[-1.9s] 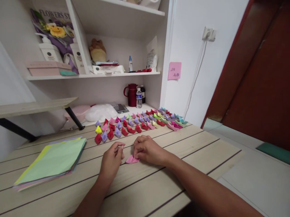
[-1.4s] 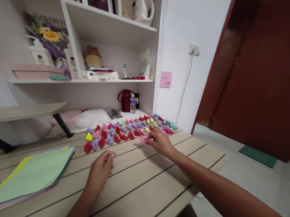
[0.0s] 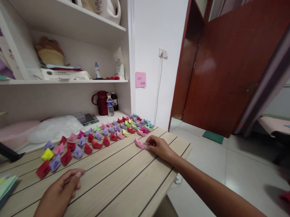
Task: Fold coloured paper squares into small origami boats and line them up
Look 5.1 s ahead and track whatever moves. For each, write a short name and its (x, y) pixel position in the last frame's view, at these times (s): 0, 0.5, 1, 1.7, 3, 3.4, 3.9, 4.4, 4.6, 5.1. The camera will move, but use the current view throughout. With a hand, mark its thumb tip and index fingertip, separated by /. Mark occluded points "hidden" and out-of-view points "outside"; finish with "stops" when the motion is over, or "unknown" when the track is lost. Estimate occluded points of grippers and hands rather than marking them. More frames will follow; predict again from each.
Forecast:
pink origami boat: (140, 144) (136, 142) (136, 137) (137, 137) (137, 138) (137, 137) (137, 138) (138, 140) stops
left hand: (85, 174)/(81, 173) (85, 173)/(82, 174) (85, 173)/(83, 176) (85, 173)/(82, 175) (85, 173)/(84, 174) (85, 173)/(83, 175) (85, 172)/(84, 175) (85, 173)/(85, 175) (85, 173)/(86, 177) (71, 177)/(70, 173)
right hand: (148, 148)/(147, 145) (142, 144)/(143, 145) (139, 140)/(140, 138) (140, 138)/(142, 137) (143, 141)/(146, 140) (142, 141)/(145, 140) (142, 140)/(146, 142) (109, 194)/(115, 190) outside (65, 207)/(67, 212)

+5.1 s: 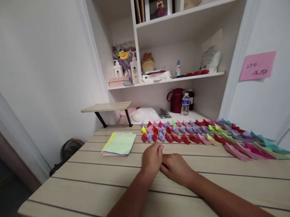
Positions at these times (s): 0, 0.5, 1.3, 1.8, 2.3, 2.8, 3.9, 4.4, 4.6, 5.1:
light green paper square: (120, 143) (120, 143) (123, 141) (123, 143) (124, 144) (125, 144) (114, 136) (166, 181) (170, 184) (170, 188)
left hand: (165, 148)/(163, 145) (119, 134)/(122, 130) (126, 151)/(127, 143) (126, 157)/(129, 146) (125, 159)/(129, 147) (125, 158)/(130, 146) (108, 141)/(108, 139) (169, 212)/(171, 189) (161, 192)/(167, 178) (151, 181)/(158, 172)
right hand: (162, 164)/(162, 168) (159, 165)/(165, 170) (159, 165)/(166, 169) (159, 165)/(166, 169) (159, 165)/(166, 170) (158, 165)/(166, 170) (159, 166)/(166, 169) (178, 139)/(181, 147) (177, 140)/(180, 147) (177, 187)/(166, 176)

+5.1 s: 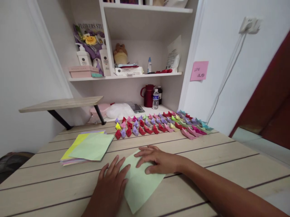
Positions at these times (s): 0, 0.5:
light green paper square: (141, 180) (179, 183)
left hand: (124, 179)/(131, 167) (163, 214)/(160, 171)
right hand: (147, 177)/(137, 170) (203, 212)/(184, 170)

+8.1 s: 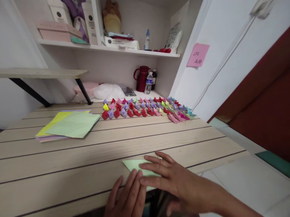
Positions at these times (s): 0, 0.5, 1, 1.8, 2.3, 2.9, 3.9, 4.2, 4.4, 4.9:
light green paper square: (141, 171) (145, 167) (143, 167) (143, 163) (144, 168) (147, 179) (147, 172) (136, 141) (130, 125) (133, 126)
left hand: (142, 195)/(148, 183) (142, 195)/(147, 178) (140, 192)/(144, 178) (142, 184)/(149, 171) (143, 192)/(147, 177) (139, 197)/(144, 187) (144, 191)/(146, 181) unknown
right hand: (165, 214)/(143, 180) (155, 172)/(154, 172) (148, 161)/(153, 158) (169, 167)/(161, 148) (161, 182)/(152, 168) (164, 187)/(156, 182) (154, 178)/(155, 179) (155, 141)/(149, 143) (145, 106)/(138, 112) (143, 108)/(135, 117)

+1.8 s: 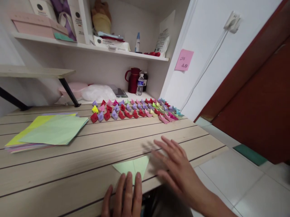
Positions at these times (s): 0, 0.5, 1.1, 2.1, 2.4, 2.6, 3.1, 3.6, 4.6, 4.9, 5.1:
light green paper square: (134, 167) (135, 172) (138, 184) (137, 176) (126, 145) (120, 129) (123, 129) (125, 129) (126, 133) stops
left hand: (133, 190)/(139, 176) (133, 199)/(138, 182) (130, 205)/(134, 193) (135, 198)/(136, 187) unknown
right hand: (160, 169)/(151, 150) (152, 185)/(143, 171) (155, 190)/(146, 186) (144, 183)/(145, 183) (144, 145)/(138, 146) (135, 109)/(128, 115) (134, 111)/(125, 120) (132, 113)/(126, 115) (131, 114)/(126, 113) (131, 120)/(128, 112) (131, 124)/(127, 110)

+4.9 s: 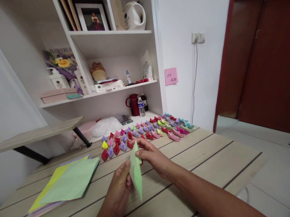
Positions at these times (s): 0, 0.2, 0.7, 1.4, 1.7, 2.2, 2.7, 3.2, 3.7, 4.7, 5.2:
light green paper square: (136, 170) (138, 169) (139, 168) (142, 185) (138, 191) outside outside outside outside outside outside
left hand: (130, 160)/(133, 170) (129, 159)/(132, 171) (131, 160)/(132, 173) (129, 172)/(131, 175) (126, 186)/(129, 176) outside/(133, 208) outside outside outside outside unknown
right hand: (136, 155)/(132, 146) (138, 159)/(131, 144) (135, 168)/(131, 155) (143, 179)/(138, 171) (141, 183)/(135, 178) (164, 206)/(146, 205) outside outside (164, 216)/(170, 215) outside outside

